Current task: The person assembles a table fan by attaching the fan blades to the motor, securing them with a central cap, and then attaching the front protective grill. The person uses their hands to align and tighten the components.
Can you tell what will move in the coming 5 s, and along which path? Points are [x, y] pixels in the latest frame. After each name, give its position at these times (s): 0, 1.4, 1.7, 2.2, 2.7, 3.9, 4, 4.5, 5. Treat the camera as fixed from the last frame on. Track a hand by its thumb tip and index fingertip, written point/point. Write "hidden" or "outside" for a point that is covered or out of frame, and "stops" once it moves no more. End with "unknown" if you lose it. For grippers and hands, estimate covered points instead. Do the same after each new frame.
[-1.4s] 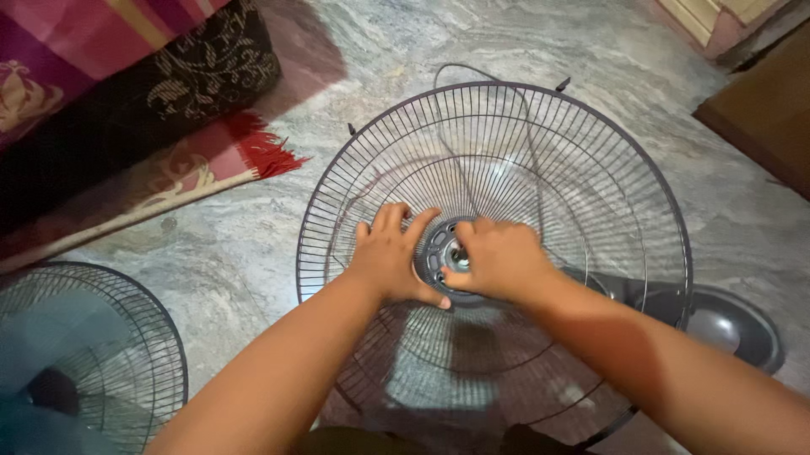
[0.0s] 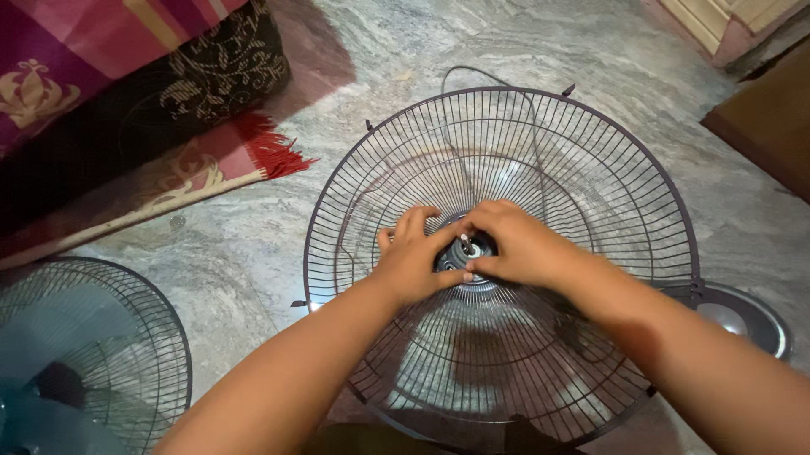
translucent teal fan blade: [32, 385] [32, 385] [32, 385] [32, 385] [32, 385] [32, 385] [32, 385] outside outside
dark gray grille locking ring: [470, 253] [475, 269] stops
left hand: [468, 285]/[464, 228] [454, 266]/[448, 215] [424, 259]/[406, 206] [357, 275]/[326, 206] [273, 296]/[230, 227] outside outside outside [96, 425]/outside
right hand: [469, 266]/[464, 232] [469, 208]/[460, 200] [435, 225]/[430, 195] [370, 257]/[365, 213] [296, 282]/[282, 235] [140, 432]/[110, 392] [138, 430]/[110, 385] [120, 396]/[141, 390] [133, 366]/[153, 362]

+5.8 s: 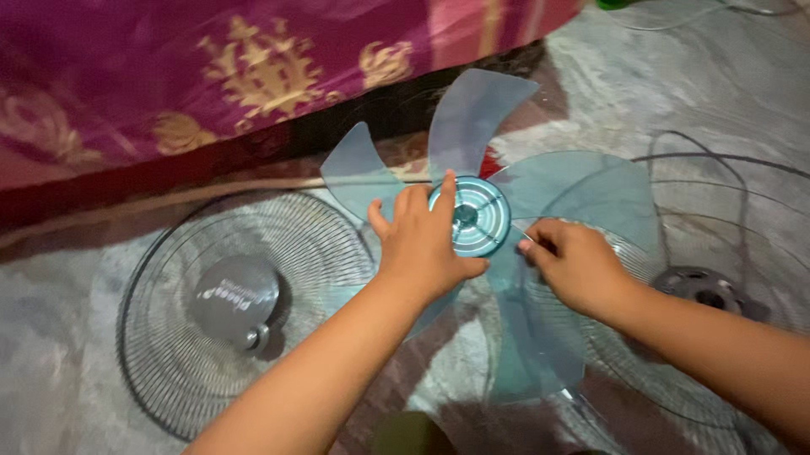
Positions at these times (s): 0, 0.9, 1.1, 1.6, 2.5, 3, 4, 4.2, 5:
translucent teal fan blade: [467, 217] [715, 256] [736, 266] [736, 260] [736, 249] [731, 255] [729, 261] [731, 264] [703, 269]
left hand: [482, 270]/[447, 175] [687, 319]/[674, 206] [702, 329]/[690, 218] [698, 319]/[688, 214] [690, 306]/[681, 206] [680, 312]/[676, 214] [672, 315]/[672, 228] [668, 314]/[669, 231] [623, 274]/[634, 230]
right hand: [520, 244]/[534, 251] [730, 305]/[730, 316] [744, 316]/[743, 331] [740, 307]/[741, 325] [740, 295]/[736, 310] [738, 304]/[727, 312] [746, 310]/[745, 315] [790, 295]/[790, 293] [794, 279]/outside

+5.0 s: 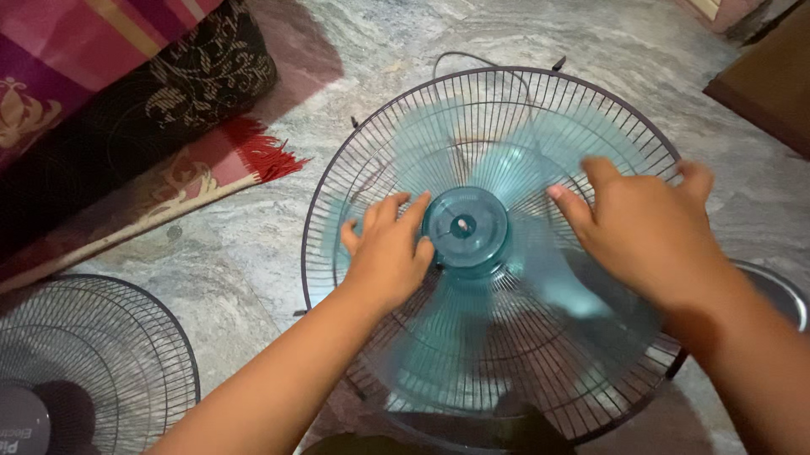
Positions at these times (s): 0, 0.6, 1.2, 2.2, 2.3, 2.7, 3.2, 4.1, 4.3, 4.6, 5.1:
left hand: [428, 246]/[424, 195] [453, 261]/[430, 198] [454, 268]/[433, 201] [444, 263]/[415, 193] [439, 266]/[407, 196] [397, 279]/[351, 206] [306, 307]/[254, 241] [133, 411]/[53, 370] [108, 450]/[34, 417] outside outside
right hand: [561, 198]/[592, 170] [500, 262]/[491, 209] [488, 269]/[485, 208] [462, 253]/[459, 203] [458, 253]/[453, 204] [406, 266]/[400, 215] [309, 302]/[291, 251] [154, 408]/[88, 381] [108, 451]/[40, 423] outside/[40, 447] outside/[68, 446]

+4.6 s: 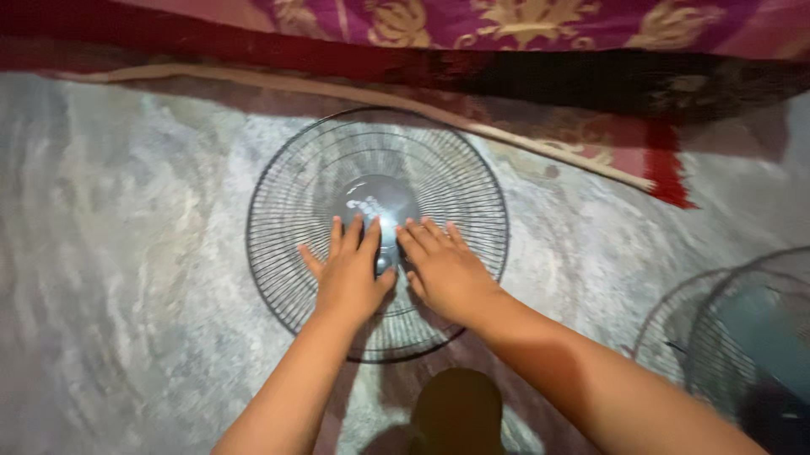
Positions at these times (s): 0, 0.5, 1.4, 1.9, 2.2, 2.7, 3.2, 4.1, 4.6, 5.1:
small gray blade cap: [383, 265] [383, 265] [413, 248] [489, 236] [571, 233] [761, 272] outside outside outside outside
left hand: [391, 276]/[376, 221] [388, 282]/[376, 249] [420, 268]/[406, 238] [493, 254]/[482, 222] [574, 254]/[563, 218] [740, 300]/[736, 246] outside outside outside outside
right hand: [413, 277]/[402, 229] [405, 277]/[395, 238] [432, 264]/[421, 230] [499, 249]/[492, 217] [574, 250]/[573, 216] [738, 296]/[758, 246] outside outside outside outside

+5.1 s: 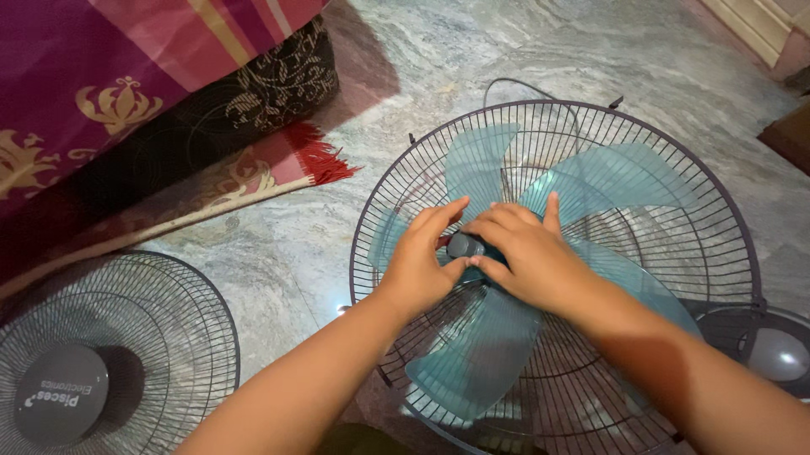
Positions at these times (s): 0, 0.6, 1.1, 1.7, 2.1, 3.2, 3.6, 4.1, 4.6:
small gray blade cap: [463, 249] [511, 228] [508, 237] stops
left hand: [470, 261]/[469, 198] [495, 265]/[490, 201] [503, 298]/[476, 212] stops
right hand: [475, 265]/[466, 230] [510, 249]/[509, 213] [513, 255]/[505, 221] [509, 270]/[508, 223] [523, 276]/[512, 219] [519, 273]/[502, 195] [521, 273]/[503, 188] [516, 269]/[508, 191] [525, 264]/[502, 216]

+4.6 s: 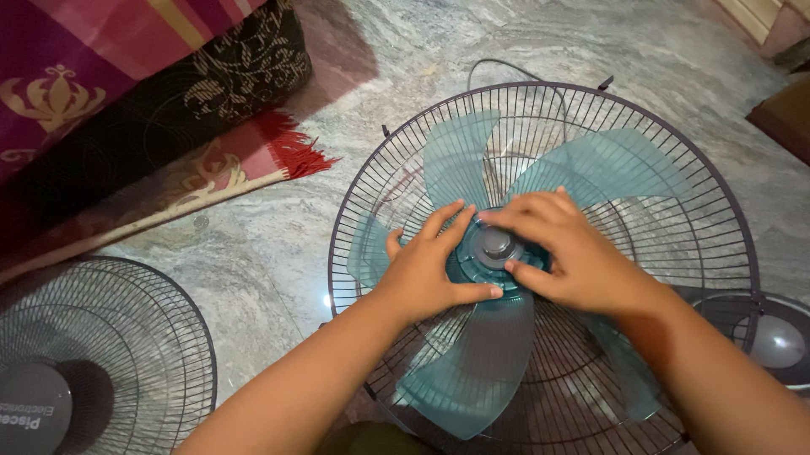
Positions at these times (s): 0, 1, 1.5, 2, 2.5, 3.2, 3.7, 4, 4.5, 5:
right hand: [514, 272]/[489, 221] [504, 271]/[487, 220] [486, 273]/[500, 230] [496, 265]/[494, 227] [491, 264]/[498, 224] [500, 266]/[496, 197] [498, 272]/[496, 193] [505, 269]/[495, 194] [491, 265]/[493, 194] [496, 263]/[492, 210]

